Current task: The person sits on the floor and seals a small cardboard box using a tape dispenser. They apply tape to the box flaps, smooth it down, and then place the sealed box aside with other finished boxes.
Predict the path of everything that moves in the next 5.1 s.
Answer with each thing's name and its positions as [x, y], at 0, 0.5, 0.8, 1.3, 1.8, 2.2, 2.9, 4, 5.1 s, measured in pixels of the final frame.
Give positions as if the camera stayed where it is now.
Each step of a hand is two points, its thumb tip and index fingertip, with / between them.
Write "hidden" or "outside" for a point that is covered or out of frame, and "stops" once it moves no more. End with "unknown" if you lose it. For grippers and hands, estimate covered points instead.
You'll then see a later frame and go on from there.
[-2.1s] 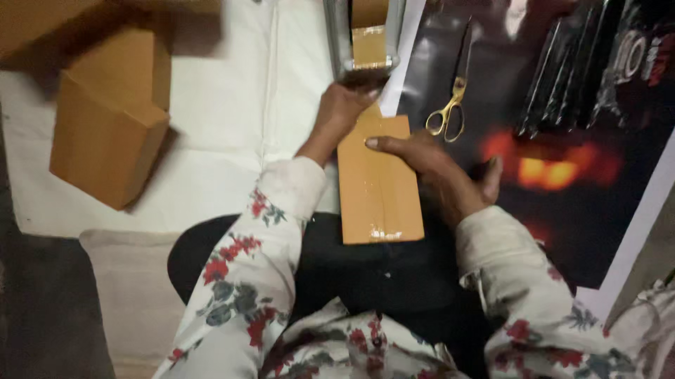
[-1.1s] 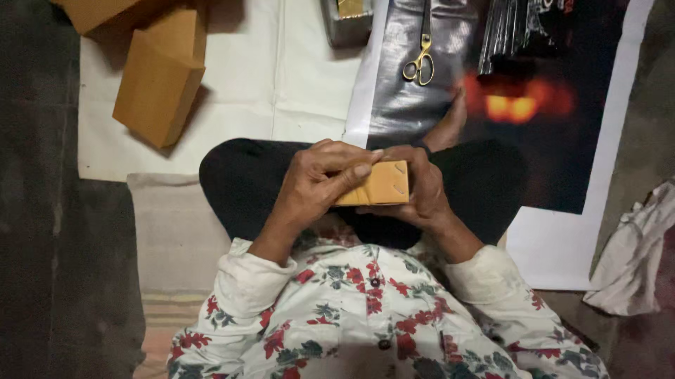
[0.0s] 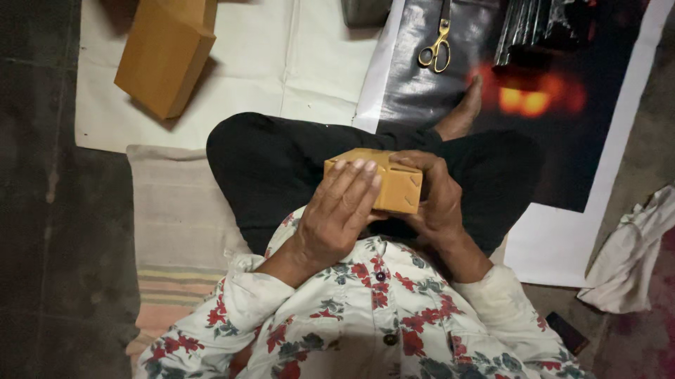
small brown cardboard box: [378, 182] [376, 176] [374, 173] [374, 191] [375, 176] [394, 164] [385, 158] [381, 164] [388, 152]
left hand: [379, 211]/[376, 175] [376, 209]/[375, 164] [368, 206]/[375, 157] [373, 222]/[324, 147] [337, 185]/[336, 162] [324, 162]/[343, 144] [316, 140]/[318, 120] [325, 126]/[333, 130] [338, 118]/[336, 121]
right hand: [376, 202]/[408, 159] [372, 194]/[402, 160] [371, 194]/[398, 162] [387, 191]/[393, 167] [390, 237]/[404, 202] [444, 148]/[443, 124] [423, 145]/[443, 114] [421, 142]/[427, 125] [375, 127]/[412, 88]

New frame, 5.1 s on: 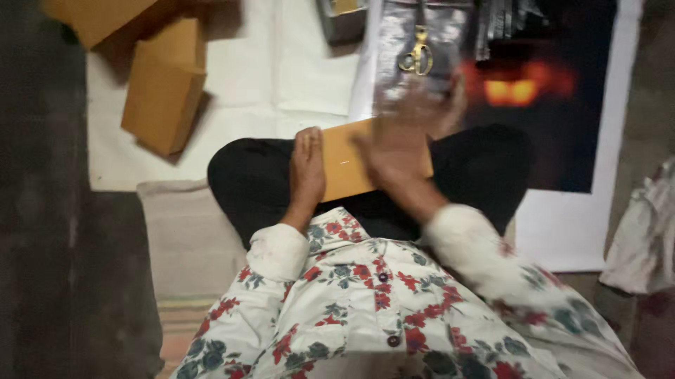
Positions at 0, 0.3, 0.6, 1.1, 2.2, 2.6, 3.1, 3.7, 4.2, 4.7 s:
small brown cardboard box: [369, 158] [376, 154] [359, 149] [362, 152] [366, 149] [370, 151] [391, 156] [352, 154] [364, 154] [377, 129]
left hand: [313, 130]/[315, 132] [311, 132]/[318, 131] [306, 125]/[317, 132] [306, 125]/[315, 135] [305, 126]/[317, 129] [267, 134]/[312, 122] [353, 244]/[310, 159] [327, 182]/[318, 164] [345, 210]/[305, 172] [305, 196]/[278, 156]
right hand: [352, 136]/[384, 91] [325, 131]/[341, 85] [388, 96]/[420, 53] [394, 98]/[421, 61] [420, 101]/[411, 101] [455, 81]/[468, 66] [431, 116]/[463, 77] [385, 161]/[438, 84] [491, 94]/[400, 89] [449, 114]/[484, 67]

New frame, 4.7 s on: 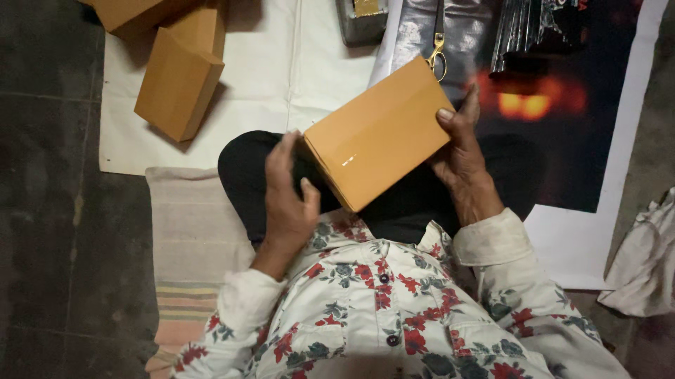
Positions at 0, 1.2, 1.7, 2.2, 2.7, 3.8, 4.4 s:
small brown cardboard box: [380, 134] [352, 101] outside outside outside outside outside
left hand: [312, 180]/[292, 137] [343, 162]/[337, 150] [247, 39]/[241, 35] outside outside [348, 54]/[345, 54] [347, 50]/[325, 9]
right hand: [443, 116]/[474, 84] [386, 66]/[371, 61] [418, 112]/[413, 103] [408, 112]/[405, 104] [402, 113]/[400, 104] [402, 123]/[405, 113] [396, 56]/[406, 32]

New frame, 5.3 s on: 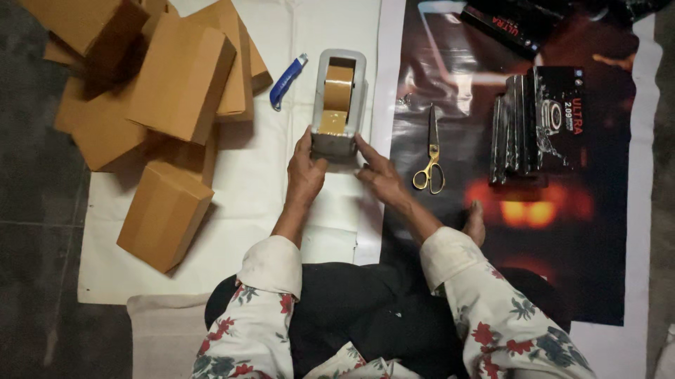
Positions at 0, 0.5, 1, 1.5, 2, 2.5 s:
grey tape dispenser: [339, 103] [349, 110] [354, 110] [358, 108] [359, 107] [355, 102]
left hand: [320, 161]/[309, 126] [354, 181]/[336, 142] [360, 186]/[342, 145] [355, 186]/[342, 138] [354, 183]/[341, 136] [348, 178]/[337, 140]
right hand: [358, 174]/[358, 135] [391, 165]/[388, 132] [387, 169]/[386, 137] [384, 168]/[385, 135] [393, 164]/[397, 137] [437, 162]/[439, 144]

